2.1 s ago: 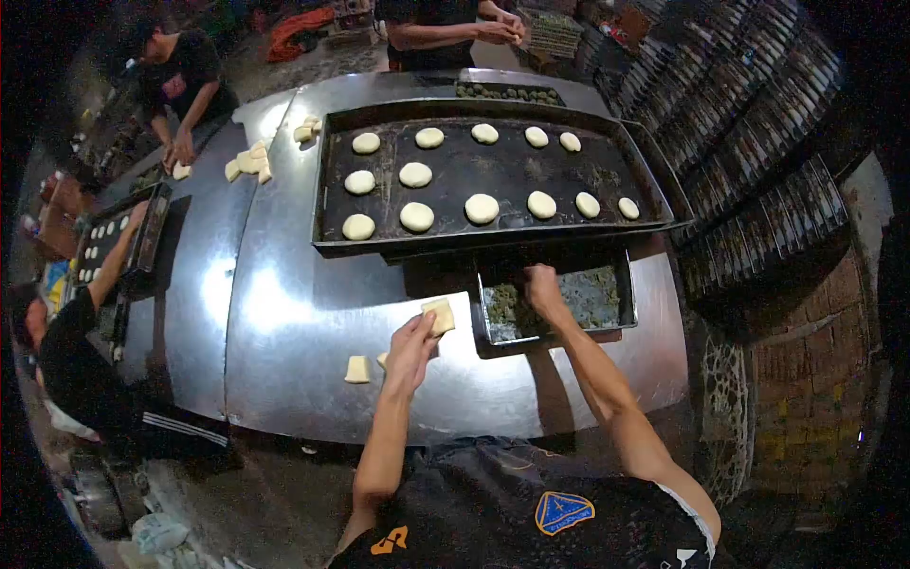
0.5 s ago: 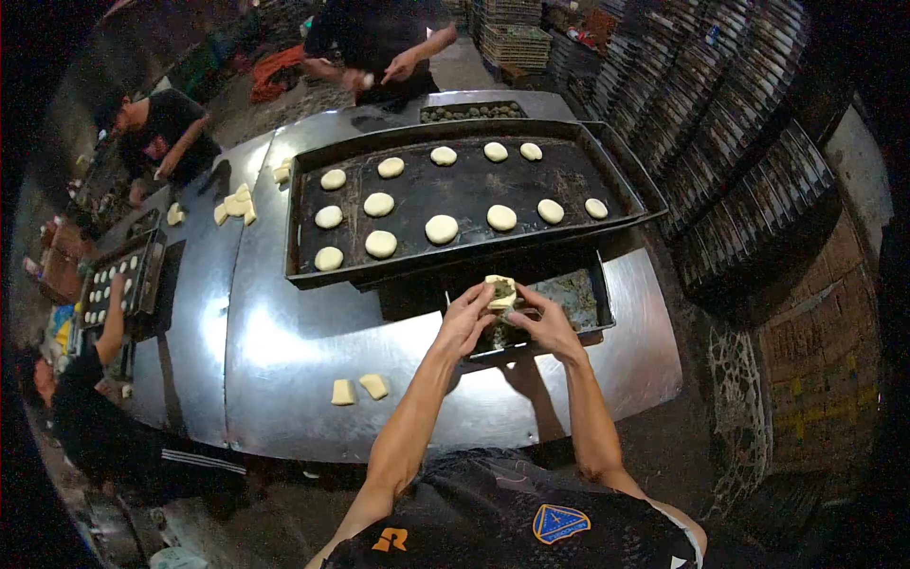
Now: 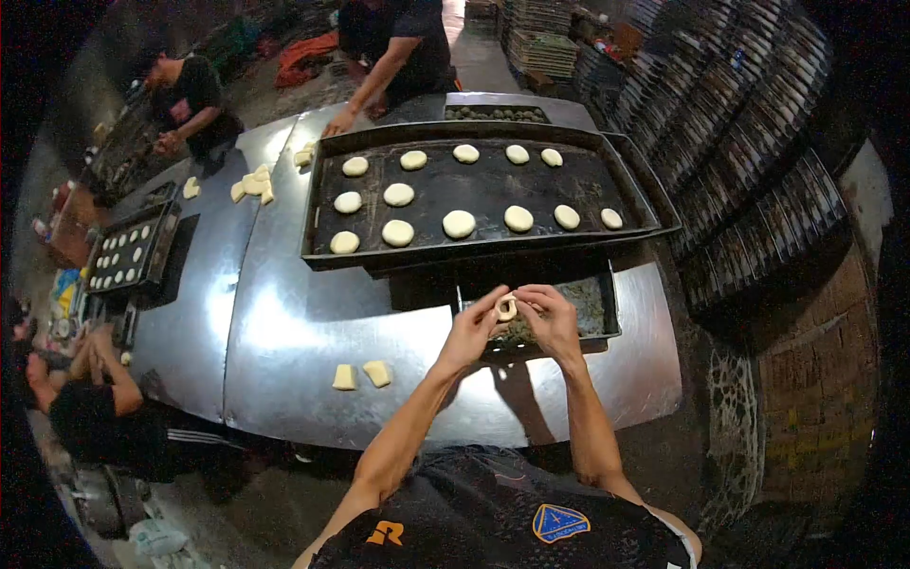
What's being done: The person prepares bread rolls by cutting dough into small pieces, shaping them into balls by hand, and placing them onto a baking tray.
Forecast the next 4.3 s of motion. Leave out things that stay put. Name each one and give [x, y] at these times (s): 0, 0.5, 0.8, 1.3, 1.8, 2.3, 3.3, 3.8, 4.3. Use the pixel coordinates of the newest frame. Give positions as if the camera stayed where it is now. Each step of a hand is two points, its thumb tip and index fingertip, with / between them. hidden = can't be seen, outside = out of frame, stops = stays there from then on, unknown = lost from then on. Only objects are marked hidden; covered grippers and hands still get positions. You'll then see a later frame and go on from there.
pale dough piece: [506, 306] [429, 344] [414, 359] [421, 358] [429, 357] [436, 357] [452, 184] stops
pale dough piece: [377, 373] [377, 373] [377, 373] [377, 373] [377, 373] [387, 376] [462, 360] [417, 360] [428, 337]
left hand: [501, 317]/[504, 292] [411, 343]/[415, 337] [386, 368]/[393, 357] [379, 371]/[379, 360] [316, 410]/[321, 402] [394, 376]/[384, 370] [458, 367]/[453, 351] [410, 357]/[417, 355] [411, 332]/[423, 332]
right hand: [518, 307]/[519, 289] [426, 355]/[424, 335] [398, 377]/[395, 365] [423, 388]/[424, 383] [389, 366]/[397, 354] [434, 361]/[441, 349] [465, 367]/[466, 354] [506, 332]/[469, 300] [497, 313]/[495, 304]

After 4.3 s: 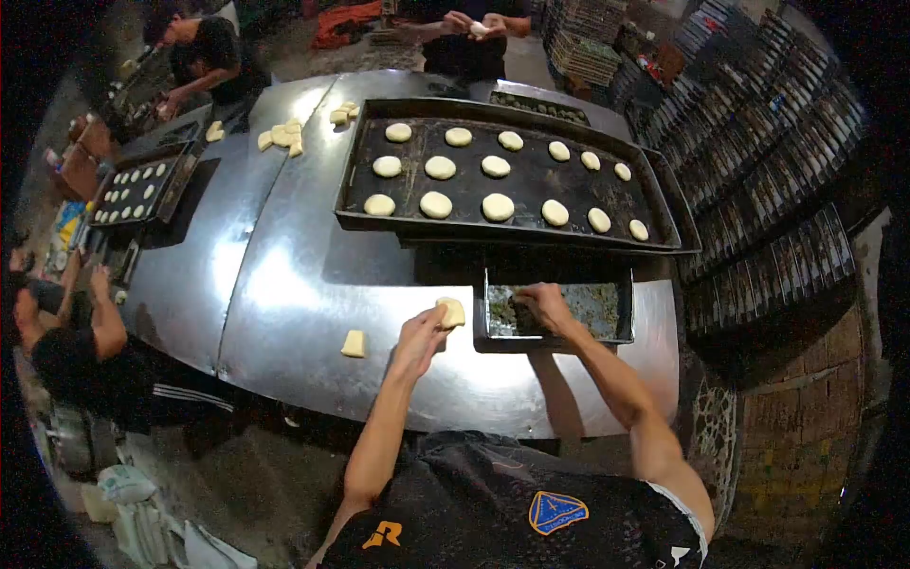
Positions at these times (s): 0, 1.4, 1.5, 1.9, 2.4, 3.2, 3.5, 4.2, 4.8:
pale dough piece: [451, 313] [536, 300] [533, 294] [523, 289] [437, 310] hidden hidden [592, 183] [593, 188]
pale dough piece: [353, 343] [353, 343] [353, 343] [353, 343] [353, 343] [353, 343] [355, 343] [368, 350] [497, 352]
left hand: [437, 305]/[446, 307] [532, 300]/[533, 282] [524, 292]/[528, 281] [509, 274]/[518, 277] [430, 288]/[441, 291] [290, 390]/[294, 382] [362, 345]/[348, 338] [363, 352]/[362, 343] [505, 360]/[503, 345]
right hand: [520, 300]/[518, 291] [549, 297]/[552, 281] [543, 300]/[545, 285] [529, 289]/[528, 280] [450, 305]/[450, 296] [392, 316]/[403, 305] [421, 344]/[430, 339] [598, 184]/[599, 178] [533, 315]/[515, 337]

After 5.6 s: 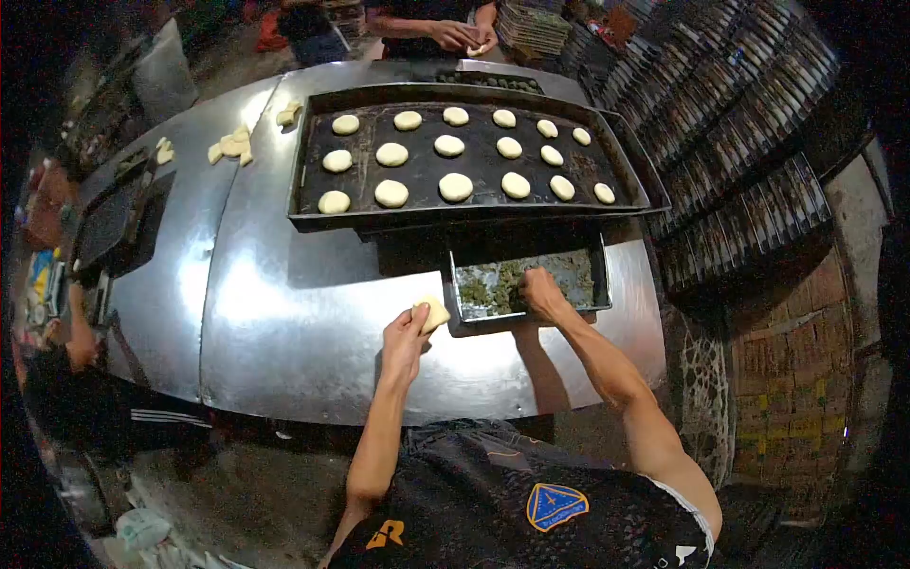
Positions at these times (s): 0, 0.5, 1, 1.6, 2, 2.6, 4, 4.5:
pale dough piece: [432, 313] [469, 279] [482, 279] [500, 265] [500, 277] [451, 278] hidden [408, 336]
left hand: [424, 306]/[429, 307] [458, 269]/[467, 274] [473, 265]/[484, 273] [490, 255]/[495, 255] [497, 278]/[498, 258] [433, 263]/[446, 265] [263, 413]/[270, 401] [283, 428]/[290, 416]
right hand: [520, 291]/[526, 287] [525, 261]/[523, 260] [512, 263]/[510, 255] [506, 278]/[505, 257] [513, 273]/[512, 264] [454, 278]/[455, 266] [354, 311]/[363, 298] [409, 337]/[411, 325]

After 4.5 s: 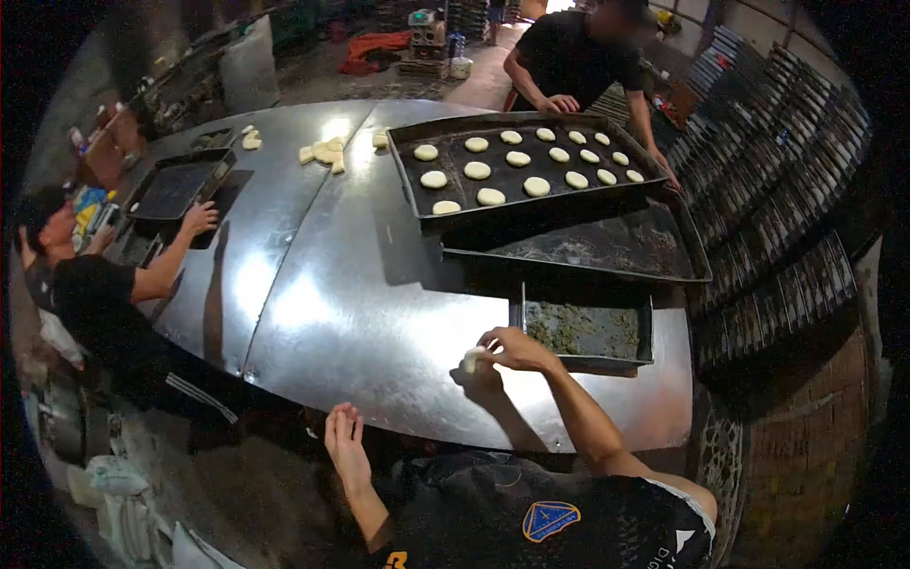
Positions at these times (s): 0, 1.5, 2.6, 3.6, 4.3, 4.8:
pale dough piece: [473, 357] [480, 243] stops
pale dough piece: hidden [427, 162] [437, 273] [469, 349] [558, 299] [570, 306]
left hand: [336, 414]/[345, 406] [337, 310]/[341, 309] [421, 302]/[422, 300] [456, 346]/[458, 348] [554, 303]/[556, 305] [565, 298]/[566, 302]
right hand: [479, 355]/[480, 347] [518, 267]/[513, 271] [460, 294]/[457, 297] [568, 342]/[559, 332] [562, 315]/[564, 295] [577, 311]/[578, 296]

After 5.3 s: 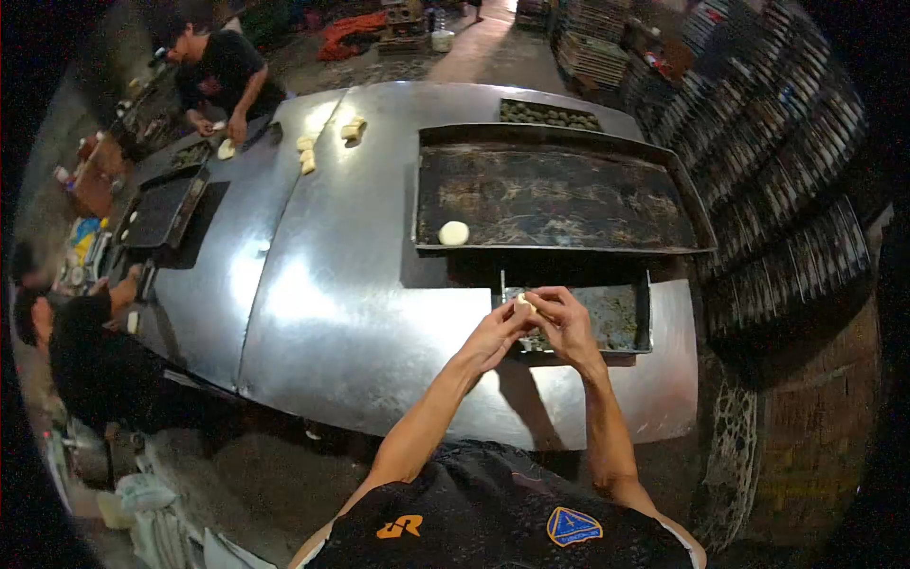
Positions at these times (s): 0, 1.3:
pale dough piece: [525, 302] [417, 360]
left hand: [523, 305]/[534, 300] [326, 371]/[333, 361]
right hand: [531, 314]/[529, 297] [418, 326]/[421, 319]

